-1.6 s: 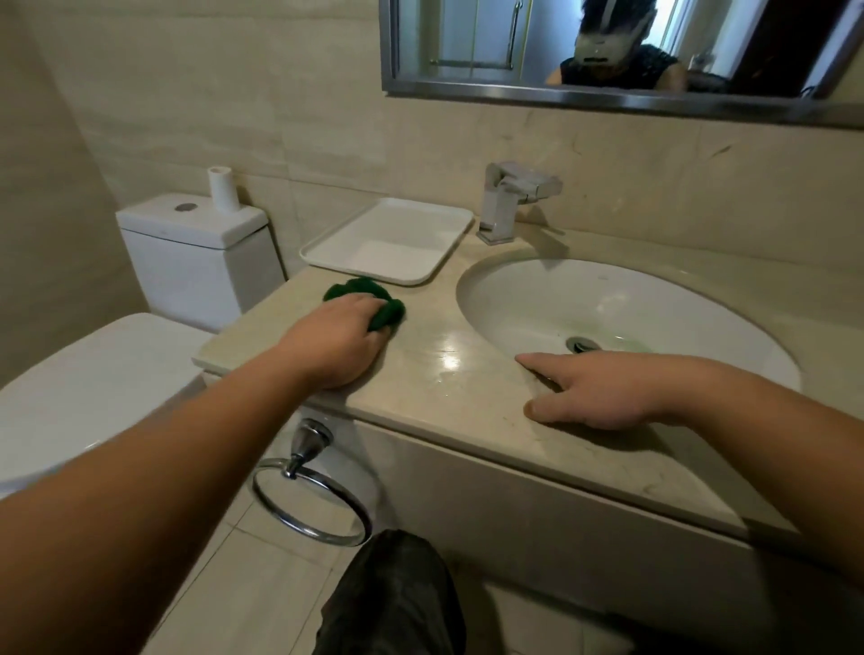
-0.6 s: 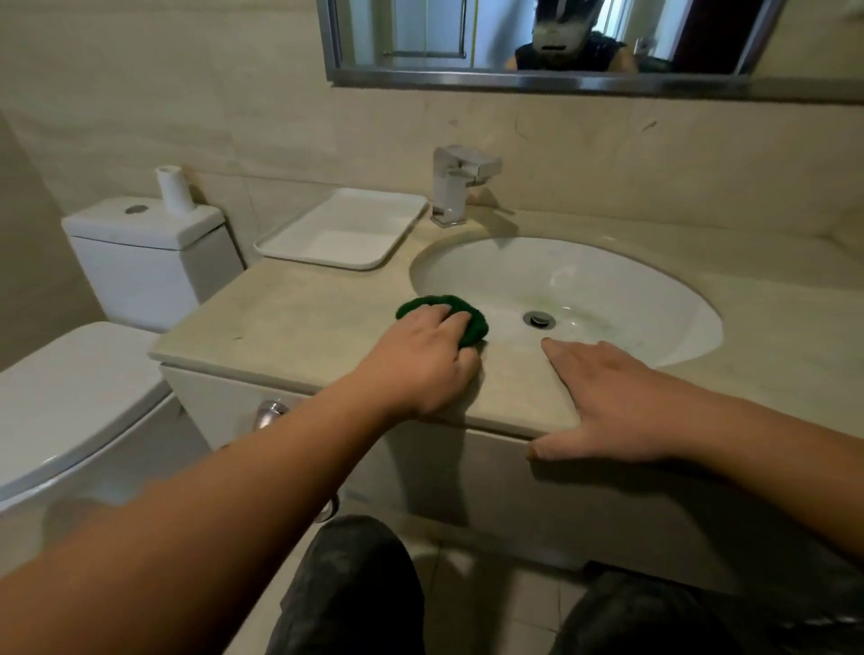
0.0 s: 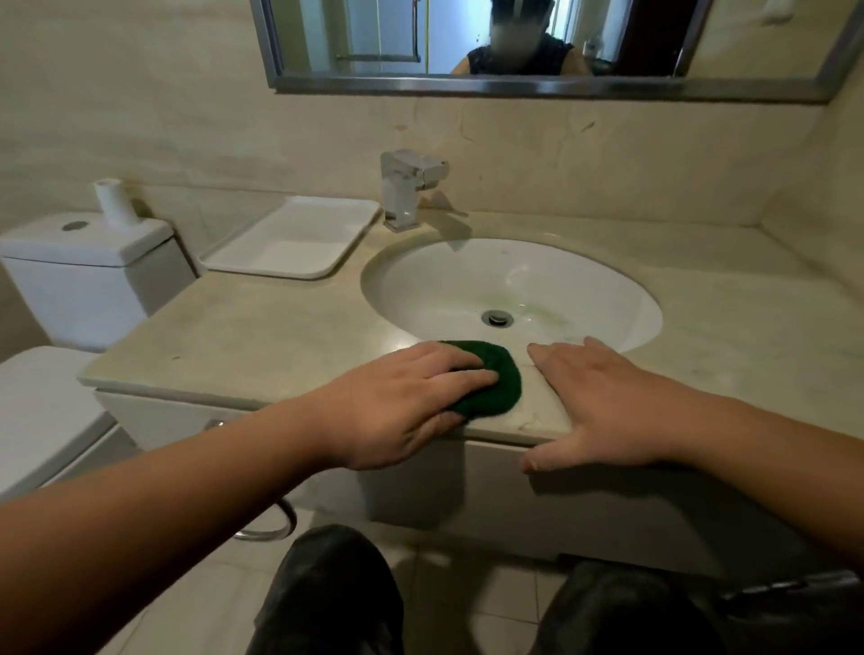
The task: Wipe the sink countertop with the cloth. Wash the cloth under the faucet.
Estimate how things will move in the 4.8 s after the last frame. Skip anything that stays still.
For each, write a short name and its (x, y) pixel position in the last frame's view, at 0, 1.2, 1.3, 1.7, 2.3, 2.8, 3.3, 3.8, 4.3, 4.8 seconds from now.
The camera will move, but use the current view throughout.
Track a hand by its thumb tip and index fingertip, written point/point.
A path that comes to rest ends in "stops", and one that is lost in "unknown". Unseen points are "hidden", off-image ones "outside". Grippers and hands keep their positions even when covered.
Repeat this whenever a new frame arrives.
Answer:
green cloth: (481, 378) (227, 315) (167, 313) (245, 294) (466, 310) (499, 244) (495, 247) (441, 262) (451, 269) (460, 269)
left hand: (460, 410)/(488, 368) (223, 300)/(227, 277) (161, 304)/(156, 297) (243, 297)/(241, 279) (465, 272)/(476, 285) (498, 192)/(516, 200) (487, 206)/(499, 196) (425, 197)/(434, 205) (427, 231)/(427, 235) (440, 192)/(459, 209)
right hand: (517, 458)/(526, 345) (354, 410)/(368, 310) (339, 410)/(362, 310) (340, 405)/(369, 313) (480, 313)/(494, 298) (549, 195)/(532, 206) (505, 165)/(503, 179) (438, 158)/(451, 184) (444, 160)/(463, 185) (461, 212)/(448, 211)

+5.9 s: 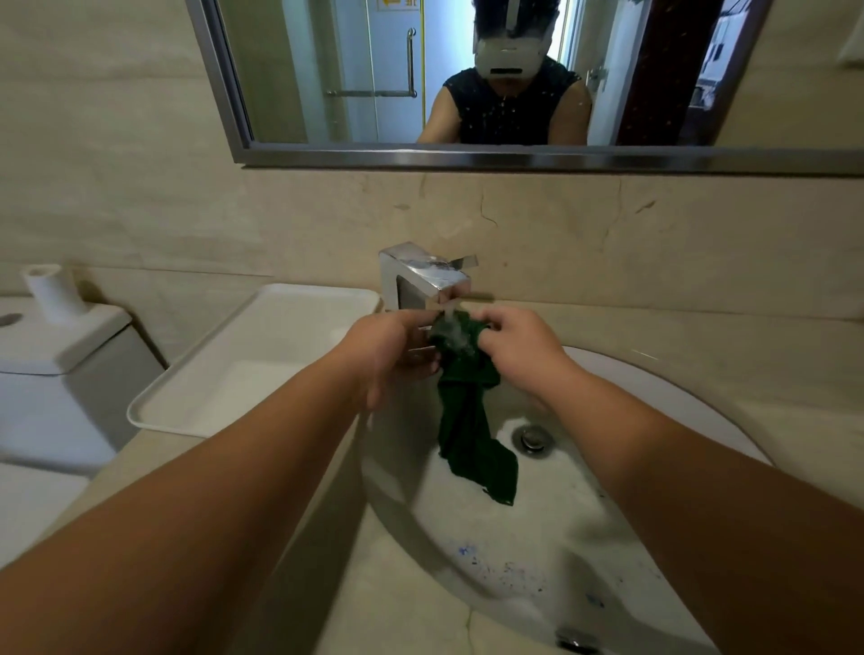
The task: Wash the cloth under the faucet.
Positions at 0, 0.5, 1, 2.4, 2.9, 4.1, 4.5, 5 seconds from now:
green cloth: (468, 402) (472, 354) (469, 375) (461, 356) (551, 424) (464, 374) (471, 383) (460, 387)
left hand: (434, 330)/(446, 330) (476, 378)/(472, 362) (462, 327)/(471, 312) (472, 375)/(478, 375) (538, 471)/(523, 450) (475, 393)/(471, 380) (449, 338)/(449, 338) (453, 354)/(464, 315)
right hand: (481, 334)/(464, 323) (525, 299)/(501, 293) (538, 394)/(534, 404) (485, 354)/(476, 320) (547, 432)/(535, 390) (472, 365)/(478, 375) (502, 390)/(499, 372) (466, 341)/(466, 342)

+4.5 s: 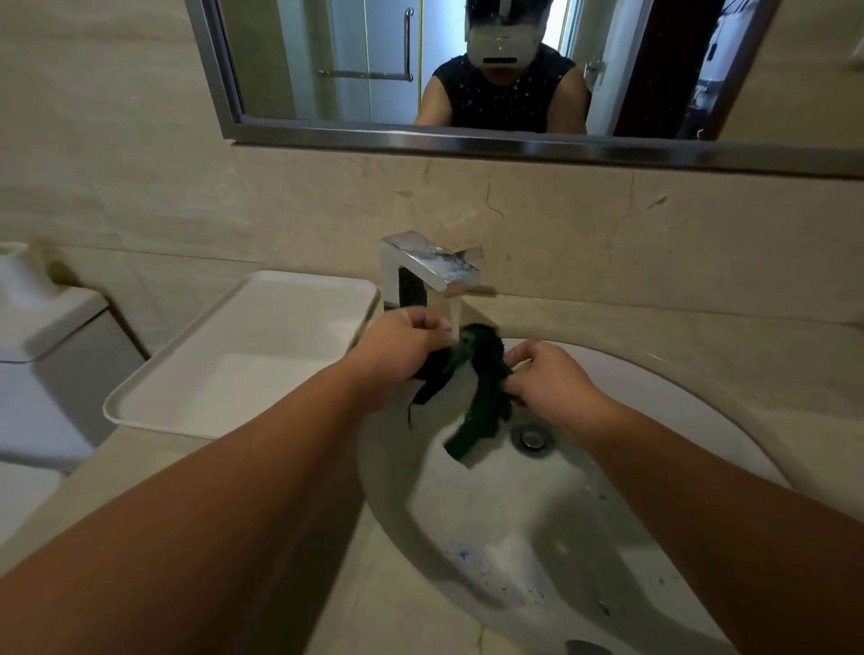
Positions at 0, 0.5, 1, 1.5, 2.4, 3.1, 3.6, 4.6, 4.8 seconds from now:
green cloth: (475, 381) (465, 385) (476, 376) (479, 374) (446, 373) (455, 372) (454, 363) (578, 485) (594, 509)
left hand: (454, 334)/(453, 333) (460, 351)/(471, 310) (426, 321)/(434, 315) (428, 312)/(446, 307) (401, 309)/(408, 295) (466, 393)/(456, 382) (455, 398)/(436, 393) (649, 494)/(663, 487) (659, 562)/(652, 537)
right hand: (506, 389)/(503, 370) (472, 337)/(472, 339) (514, 323)/(505, 322) (486, 343)/(490, 312) (481, 445)/(475, 423) (454, 328)/(441, 325) (498, 308)/(499, 288) (638, 510)/(590, 372) (657, 478)/(618, 419)

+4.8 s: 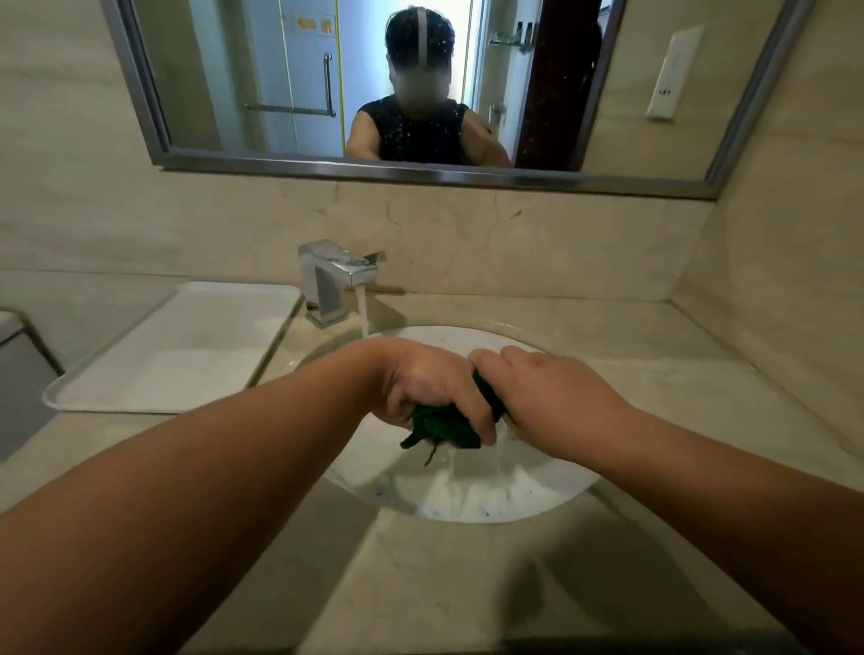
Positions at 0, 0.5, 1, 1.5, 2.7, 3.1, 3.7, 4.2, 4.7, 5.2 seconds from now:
green cloth: (454, 419) (450, 414) (437, 413) (367, 366) (374, 375) (386, 378) (461, 358) (485, 349) (470, 355) (518, 360)
left hand: (488, 438)/(492, 431) (439, 439)/(429, 434) (419, 412)/(420, 406) (380, 362)/(373, 334) (363, 299)/(370, 311) (398, 291)/(409, 306) (491, 380)/(488, 356) (437, 390)/(432, 389) (492, 347)/(498, 344) (500, 387)/(499, 374)
right hand: (496, 394)/(469, 357) (446, 448)/(471, 445) (434, 446)/(455, 434) (396, 363)/(401, 340) (383, 241)/(373, 254) (398, 302)/(387, 301) (486, 286)/(477, 284) (567, 287)/(561, 285) (519, 311)/(491, 290) (521, 367)/(515, 343)

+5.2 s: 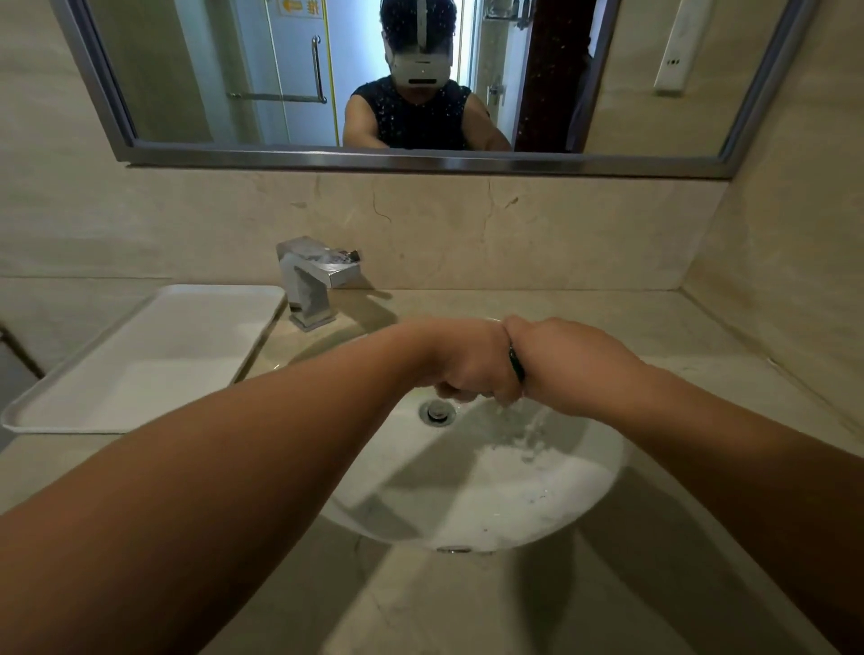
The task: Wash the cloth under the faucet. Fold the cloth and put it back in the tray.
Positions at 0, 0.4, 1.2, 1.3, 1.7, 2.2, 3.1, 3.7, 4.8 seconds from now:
green cloth: (514, 365) (523, 378) (448, 348) (447, 349) (478, 351) (474, 362) (444, 369) (432, 379) (186, 367)
left hand: (496, 395)/(493, 382) (504, 377)/(508, 380) (487, 371)/(479, 360) (483, 379)/(471, 356) (458, 355)/(451, 369) (457, 346)/(465, 323) (447, 383)/(453, 361) (388, 316)/(414, 324) (86, 318)/(60, 318)
right hand: (518, 372)/(511, 345) (536, 406)/(544, 394) (485, 324)/(462, 275) (490, 331)/(477, 297) (504, 350)/(502, 361) (473, 389)/(484, 378) (474, 336)/(467, 336) (447, 291)/(441, 303) (261, 245)/(261, 223)

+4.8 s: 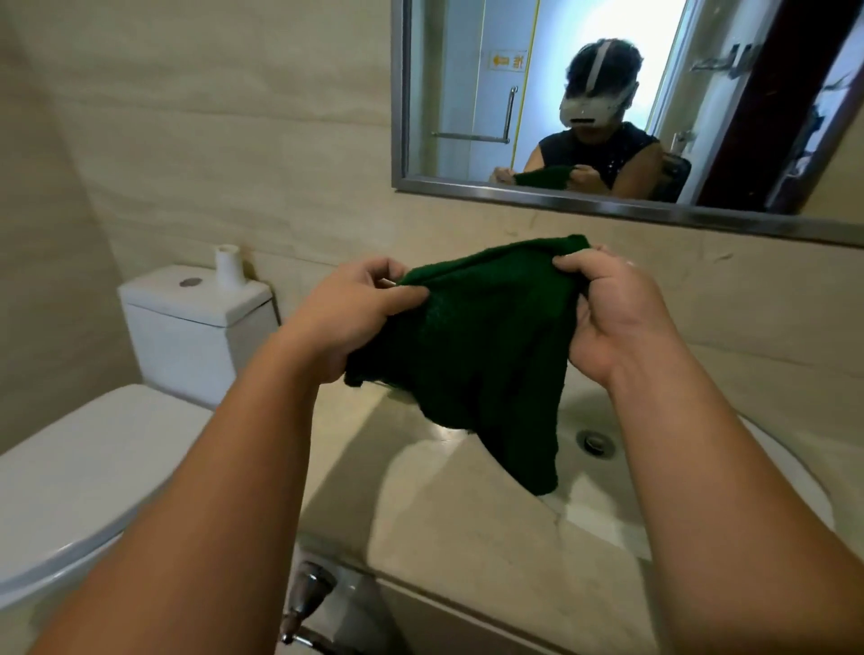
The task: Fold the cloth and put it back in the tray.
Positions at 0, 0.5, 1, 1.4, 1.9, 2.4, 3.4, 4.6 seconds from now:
green cloth: (479, 344) (361, 427) (394, 443) (395, 420) (392, 421) (389, 457) (398, 409) (401, 374)
left hand: (427, 298)/(419, 295) (336, 298)/(336, 288) (332, 337)/(327, 340) (342, 304)/(344, 293) (341, 317)/(345, 309) (332, 486)/(331, 470) (339, 386)/(343, 374) (340, 331)/(336, 335)
right hand: (548, 268)/(561, 254) (443, 251)/(433, 253) (478, 351)/(469, 317) (471, 319)/(474, 299) (471, 324)/(462, 308) (452, 466)/(434, 456) (463, 377)/(456, 380) (475, 341)/(470, 334)

